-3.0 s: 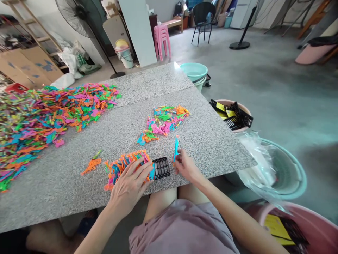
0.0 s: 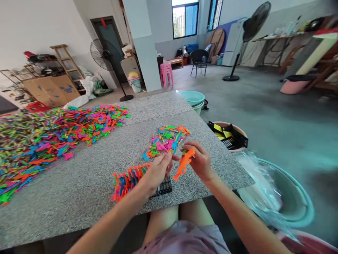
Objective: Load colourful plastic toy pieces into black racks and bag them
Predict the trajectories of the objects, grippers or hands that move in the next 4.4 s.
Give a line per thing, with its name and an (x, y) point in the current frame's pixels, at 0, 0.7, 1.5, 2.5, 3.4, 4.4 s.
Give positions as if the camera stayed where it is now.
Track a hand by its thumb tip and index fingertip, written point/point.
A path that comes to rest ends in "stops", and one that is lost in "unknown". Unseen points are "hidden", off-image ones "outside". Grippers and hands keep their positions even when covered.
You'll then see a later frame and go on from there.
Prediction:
green and blue plastic toy: (176, 143) (180, 156) (180, 156) (178, 158) (152, 177) (152, 177)
orange plastic toy: (184, 162) (187, 169) hidden (157, 186) hidden hidden
green and orange plastic toy: hidden (154, 153) (154, 153) (154, 153) (154, 153) (173, 155)
left hand: (174, 153)/(179, 164) (162, 195)/(165, 181) (154, 191)/(160, 180) (156, 192)/(161, 182) (159, 194)/(162, 182) (150, 196)/(156, 182)
right hand: (184, 150)/(182, 149) (181, 184)/(182, 182) unknown

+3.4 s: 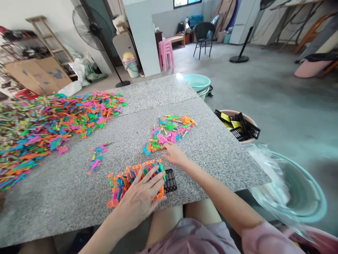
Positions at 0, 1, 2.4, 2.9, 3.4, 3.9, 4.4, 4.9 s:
green and orange plastic toy: (155, 146) (177, 149) (178, 151) (179, 161) (173, 180) (162, 185) (149, 174) (149, 174)
pink and blue plastic toy: (96, 163) (96, 163) (130, 153) (160, 160) (160, 160) (160, 160) (157, 159) (173, 171)
pink and blue plastic toy: (100, 149) (100, 149) (129, 142) (141, 141) stops
left hand: (164, 196)/(166, 182) (153, 198)/(159, 182) (138, 144)/(138, 142) (157, 197)/(161, 178) (152, 194)/(159, 181) (152, 193)/(157, 174) (155, 194)/(156, 187) (156, 195)/(156, 186)
right hand: (163, 159)/(159, 155) (163, 156)/(160, 152) (189, 147)/(188, 144) (187, 168)/(187, 166) (171, 198)/(170, 193) (163, 190)/(161, 188) (160, 165)/(157, 162) (172, 160)/(170, 163)

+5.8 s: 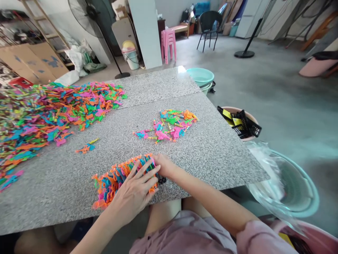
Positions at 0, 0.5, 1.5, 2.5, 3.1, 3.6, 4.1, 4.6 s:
pink plastic toy: (162, 135) (164, 140) (179, 164) (159, 178) hidden hidden hidden hidden
pink and blue plastic toy: (180, 133) (180, 133) (180, 133) (180, 133) (182, 142) (184, 151) (184, 157) (151, 160)
pink plastic toy: hidden hidden (175, 134) (175, 134) (179, 140) (182, 145) (170, 146) (170, 146)
left hand: (155, 188)/(158, 184) (155, 190)/(159, 184) (155, 189)/(158, 185) (159, 183)/(162, 172) (156, 179)/(159, 165) (157, 181)/(159, 166) (153, 186)/(154, 175) (150, 184)/(154, 176)
right hand: (152, 166)/(149, 166) (168, 148)/(165, 147) (189, 170)/(190, 169) (161, 182)/(156, 179) (173, 135)/(168, 132) (182, 161)/(183, 155) (180, 162)/(180, 161) (154, 165)/(150, 163)

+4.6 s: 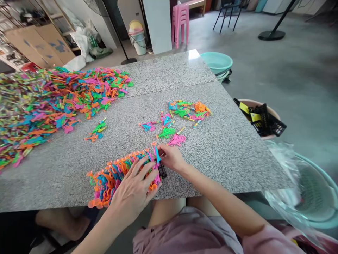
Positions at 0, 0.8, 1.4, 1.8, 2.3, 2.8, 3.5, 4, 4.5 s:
black plastic rack: (132, 179) (132, 179) (132, 179) (132, 179) (132, 179) (132, 179) (132, 179) (152, 186) (175, 195)
pink plastic toy: (177, 140) (177, 140) (182, 142) (166, 170) (151, 166) (151, 166) hidden hidden hidden
green plastic toy: (166, 133) (166, 133) (166, 133) (166, 133) (163, 133) (171, 151) (155, 161) (164, 182) (187, 232)
right hand: (159, 159)/(155, 157) (154, 160)/(150, 160) (182, 148)/(181, 149) (165, 175)/(163, 175) (170, 134)/(164, 133) (162, 158)/(162, 153) (154, 164)/(150, 159) (253, 206)/(249, 189) (278, 201)/(297, 220)

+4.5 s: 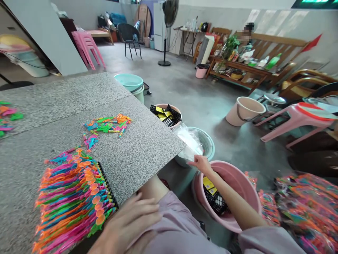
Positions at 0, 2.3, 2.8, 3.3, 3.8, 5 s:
black plastic rack: (77, 203) hidden (100, 234) (119, 227) (111, 227) (114, 227)
clear plastic bag: (189, 143) hidden (121, 166) (128, 190) (122, 185) (124, 198)

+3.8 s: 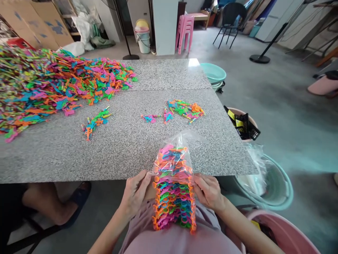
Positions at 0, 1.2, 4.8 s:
clear plastic bag: (174, 161) (172, 171) hidden
left hand: (150, 176)/(155, 182) (149, 200)/(152, 200) (205, 199)/(195, 191)
right hand: (195, 183)/(187, 181) (195, 199)/(190, 198) (278, 238)/(279, 242)

